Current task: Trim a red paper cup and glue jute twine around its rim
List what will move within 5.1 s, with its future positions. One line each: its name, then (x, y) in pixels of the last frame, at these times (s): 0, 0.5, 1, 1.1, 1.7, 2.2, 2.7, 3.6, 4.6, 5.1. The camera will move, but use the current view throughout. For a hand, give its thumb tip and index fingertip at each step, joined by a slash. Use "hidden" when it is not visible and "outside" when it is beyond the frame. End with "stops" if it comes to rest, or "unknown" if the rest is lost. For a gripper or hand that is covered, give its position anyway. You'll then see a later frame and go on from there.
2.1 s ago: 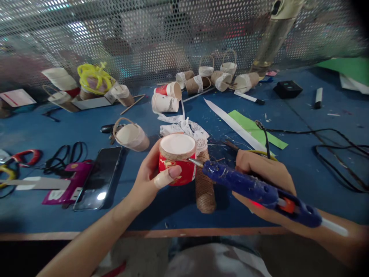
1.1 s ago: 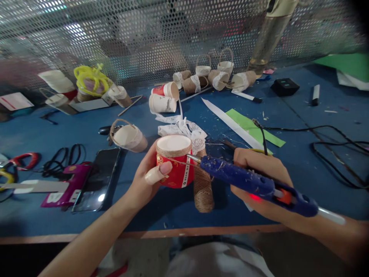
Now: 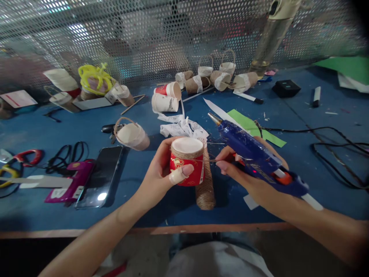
red paper cup: (187, 162) (188, 163) (190, 167) (191, 168) (194, 171) (195, 170) (188, 168) (178, 158) (175, 159) (176, 160)
blue hot glue gun: (257, 156) (246, 145) (245, 144) (244, 145) (243, 147) (247, 150) (249, 153) (258, 177) stops
left hand: (189, 168)/(186, 143) (192, 168)/(187, 145) (192, 170)/(190, 149) (190, 171)/(190, 150) (191, 173)/(194, 152) (189, 171)/(197, 148) (185, 171)/(189, 137) (174, 160)/(178, 140) (173, 164)/(179, 138) (171, 159)/(179, 134)
right hand: (214, 162)/(224, 160) (216, 157)/(226, 168) (215, 158)/(222, 161) (214, 158)/(220, 161) (212, 159)/(221, 167) (213, 161)/(222, 163) (215, 162)/(225, 161) (230, 176)/(245, 181) (231, 173)/(251, 179) (231, 172)/(250, 180)

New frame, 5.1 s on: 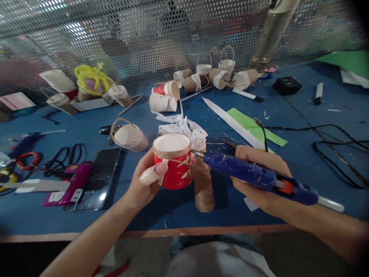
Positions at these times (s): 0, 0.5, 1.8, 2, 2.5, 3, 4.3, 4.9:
red paper cup: (174, 162) (175, 162) (190, 170) (191, 172) (192, 174) (192, 173) (195, 176) (189, 173)
blue hot glue gun: (258, 176) (256, 170) (253, 156) (252, 156) (250, 156) (251, 153) (249, 164) (256, 157)
left hand: (169, 161)/(177, 134) (168, 162)/(178, 139) (192, 172)/(192, 153) (191, 173)/(194, 153) (191, 175)/(195, 155) (192, 174)/(193, 148) (194, 177)/(197, 151) (186, 176)/(191, 148)
right hand: (231, 174)/(250, 181) (231, 171)/(244, 177) (212, 167)/(224, 169) (211, 166)/(224, 165) (210, 170)/(225, 166) (212, 164)/(222, 164) (210, 174)/(217, 164) (216, 164)/(218, 155)

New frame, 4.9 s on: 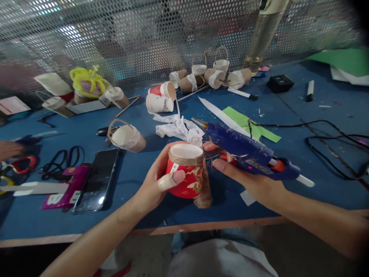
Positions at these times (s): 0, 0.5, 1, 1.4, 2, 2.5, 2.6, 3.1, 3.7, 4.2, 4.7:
red paper cup: (186, 171) (175, 162) (173, 162) (173, 160) (173, 159) (172, 160) (173, 160) (179, 162) (185, 162) (184, 163) (186, 170)
blue hot glue gun: (249, 152) (254, 162) (253, 171) (251, 179) (252, 181) (253, 175) (253, 178) (250, 152) (244, 157) (256, 154) (246, 145)
spool of jute twine: (205, 191) (205, 191) (205, 191) (205, 191) (205, 191) (205, 191) (205, 191) (205, 191) (196, 194) (193, 196) (193, 196)
left hand: (182, 174)/(187, 147) (164, 153)/(178, 144) (163, 156)/(177, 139) (169, 159)/(175, 139) (172, 161)/(175, 138) (164, 158)/(170, 136) (165, 157)/(172, 139) (173, 161)/(176, 141) (184, 162)/(180, 142) (183, 163)/(181, 139) (182, 168)/(185, 143)
right hand: (211, 161)/(213, 152) (218, 165)/(232, 170) (224, 171)/(237, 176) (225, 172)/(246, 178) (225, 174)/(246, 179) (226, 171)/(245, 175) (225, 173)/(246, 178) (213, 165)/(221, 154) (205, 175)/(214, 160) (215, 164)/(224, 158) (208, 160)/(217, 166)

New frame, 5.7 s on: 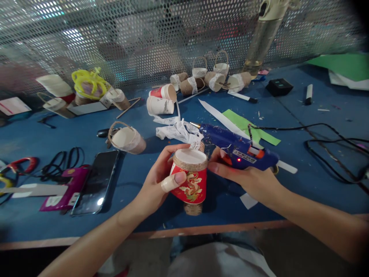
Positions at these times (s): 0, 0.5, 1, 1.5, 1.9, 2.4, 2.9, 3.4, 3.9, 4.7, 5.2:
red paper cup: (189, 175) (183, 173) (168, 167) (165, 168) (164, 155) (169, 156) (173, 158) (172, 158) (175, 158) (174, 158) (182, 157)
blue hot glue gun: (239, 148) (236, 152) (244, 129) (360, 111) (253, 141) (242, 166) (245, 172) (245, 173) (243, 169) (242, 152) (234, 156)
spool of jute twine: (194, 208) (194, 208) (173, 197) (137, 157) (145, 151) stops
left hand: (185, 175)/(188, 149) (186, 183)/(186, 144) (160, 170)/(173, 128) (154, 169)/(174, 143) (151, 145)/(170, 133) (168, 153)/(172, 138) (174, 158)/(173, 137) (172, 157)/(175, 138) (168, 154)/(173, 139) (165, 153)/(169, 139) (192, 162)/(177, 142)
right hand: (206, 165)/(215, 168) (204, 164)/(218, 159) (212, 140)/(221, 143) (242, 140)/(257, 149) (219, 153)/(223, 149) (220, 166)/(232, 173) (223, 169)/(240, 172) (224, 171)/(242, 173) (224, 170)/(241, 172) (219, 157)/(234, 161) (195, 184)/(206, 162)

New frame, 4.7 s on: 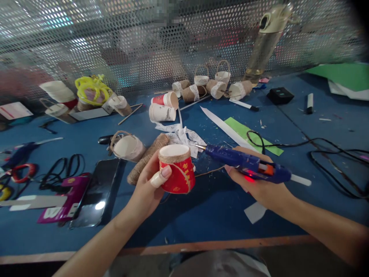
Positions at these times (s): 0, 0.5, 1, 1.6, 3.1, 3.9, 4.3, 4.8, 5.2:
red paper cup: (176, 169) (185, 168) (186, 173) (190, 180) (190, 179) (167, 172) (175, 171) stops
blue hot glue gun: (247, 165) (239, 170) (241, 158) (237, 155) (236, 160) (251, 162) (253, 182) (255, 188) (253, 191)
left hand: (168, 165)/(172, 148) (195, 174)/(180, 152) (188, 175)/(182, 155) (189, 177)/(190, 160) (200, 192)/(194, 160) (154, 174)/(171, 154) (170, 176)/(175, 144) (172, 176)/(171, 144) (174, 175)/(171, 145)
right hand: (222, 169)/(238, 173) (199, 199)/(210, 175) (209, 171)/(220, 171) (206, 174)/(217, 173) (203, 176)/(223, 169) (218, 175)/(223, 176) (220, 182)/(240, 190) (228, 188)/(247, 190) (227, 190)/(248, 190)

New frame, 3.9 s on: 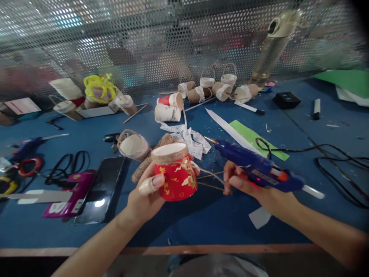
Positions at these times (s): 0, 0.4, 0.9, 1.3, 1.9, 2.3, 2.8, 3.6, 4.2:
red paper cup: (174, 172) (182, 171) (182, 170) (183, 170) (182, 170) (183, 172) (190, 170) (194, 179) (197, 184)
blue hot glue gun: (258, 166) (261, 186) (262, 192) (260, 195) (258, 196) (256, 172) (246, 173) (251, 165) (249, 164)
left hand: (162, 173)/(178, 154) (177, 176)/(181, 144) (179, 176)/(177, 145) (181, 175)/(178, 145) (182, 177)/(180, 145) (180, 177)/(181, 148) (202, 182)/(187, 150) (200, 183)/(194, 156) (198, 188)/(198, 159)
right hand: (225, 178)/(229, 179) (227, 184)/(247, 194) (234, 191)/(254, 194) (233, 193)/(255, 194) (233, 194)/(254, 196) (229, 175)/(247, 185) (211, 195)/(222, 178) (214, 180)/(230, 173) (215, 175)/(233, 174)

